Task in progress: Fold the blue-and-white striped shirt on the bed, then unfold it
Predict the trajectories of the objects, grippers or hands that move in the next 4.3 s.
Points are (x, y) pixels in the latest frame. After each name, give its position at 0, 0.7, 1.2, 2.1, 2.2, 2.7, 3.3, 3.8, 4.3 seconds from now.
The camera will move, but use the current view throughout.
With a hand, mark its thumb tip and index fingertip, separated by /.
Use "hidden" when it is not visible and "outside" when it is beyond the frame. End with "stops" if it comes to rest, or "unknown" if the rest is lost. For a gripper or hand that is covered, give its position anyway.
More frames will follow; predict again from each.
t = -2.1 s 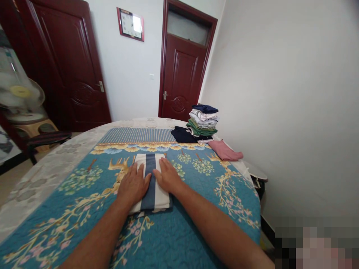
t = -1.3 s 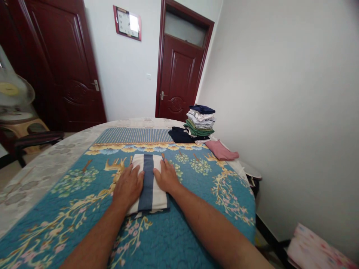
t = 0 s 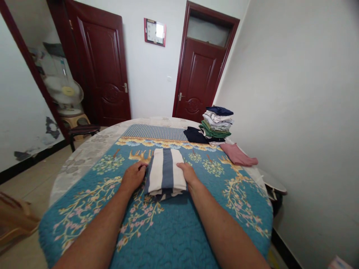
blue-and-white striped shirt: (166, 173) (178, 162) (180, 164) stops
left hand: (144, 166)/(147, 166) (145, 165)/(146, 162) (148, 167)/(149, 162) (152, 167)/(153, 166) (152, 167)/(152, 165) (152, 167)/(152, 166) (152, 167)/(152, 166) (169, 150)/(167, 143) (178, 152)/(178, 146)
right hand: (178, 163)/(177, 163) (181, 180)/(174, 169) (199, 165)/(200, 159) (200, 162)/(200, 160) (200, 160)/(201, 155) (198, 156)/(197, 152) (199, 154)/(198, 149) (198, 162)/(196, 155) (194, 158)/(195, 157)

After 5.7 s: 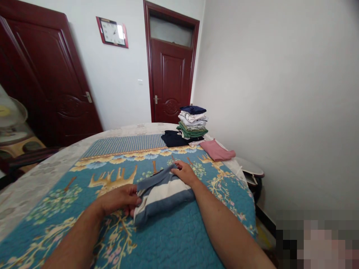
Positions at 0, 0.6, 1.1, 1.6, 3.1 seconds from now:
blue-and-white striped shirt: (163, 194) (161, 197) (127, 184) (97, 172) (142, 170)
left hand: (143, 200)/(142, 200) (152, 182)/(154, 180) unknown
right hand: (172, 170)/(172, 164) (170, 171)/(167, 164) (171, 171)/(171, 159) (169, 177)/(167, 172) (191, 164)/(189, 159)

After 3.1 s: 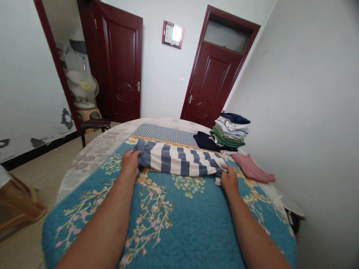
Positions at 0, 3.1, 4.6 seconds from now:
blue-and-white striped shirt: (179, 160) (178, 172) (180, 169)
left hand: (142, 151)/(139, 148) (157, 153)/(157, 154) (160, 153)/(156, 155)
right hand: (225, 171)/(222, 165) (238, 169)/(236, 168) (237, 164)/(238, 164)

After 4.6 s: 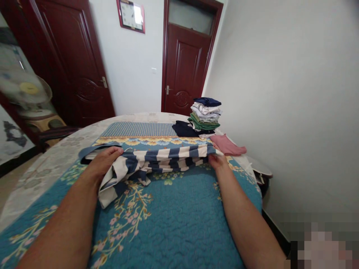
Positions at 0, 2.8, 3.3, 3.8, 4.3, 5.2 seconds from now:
blue-and-white striped shirt: (154, 162) (150, 148) (154, 153) stops
left hand: (127, 151)/(125, 153) (132, 175)/(130, 181) (109, 162)/(101, 169) (87, 158)/(88, 165) (90, 174)/(89, 171) (97, 184)/(99, 186)
right hand: (211, 144)/(212, 145) (212, 152)/(209, 155) (222, 156)/(218, 157) (215, 157)/(215, 158) stops

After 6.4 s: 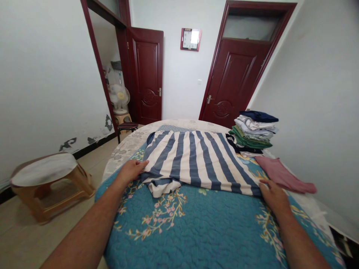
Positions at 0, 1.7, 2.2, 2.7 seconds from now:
blue-and-white striped shirt: (192, 160) (185, 160) (188, 164) (188, 167)
right hand: (261, 184)/(260, 182) (266, 198)/(259, 187) (273, 209)/(266, 196) (270, 196)/(268, 188)

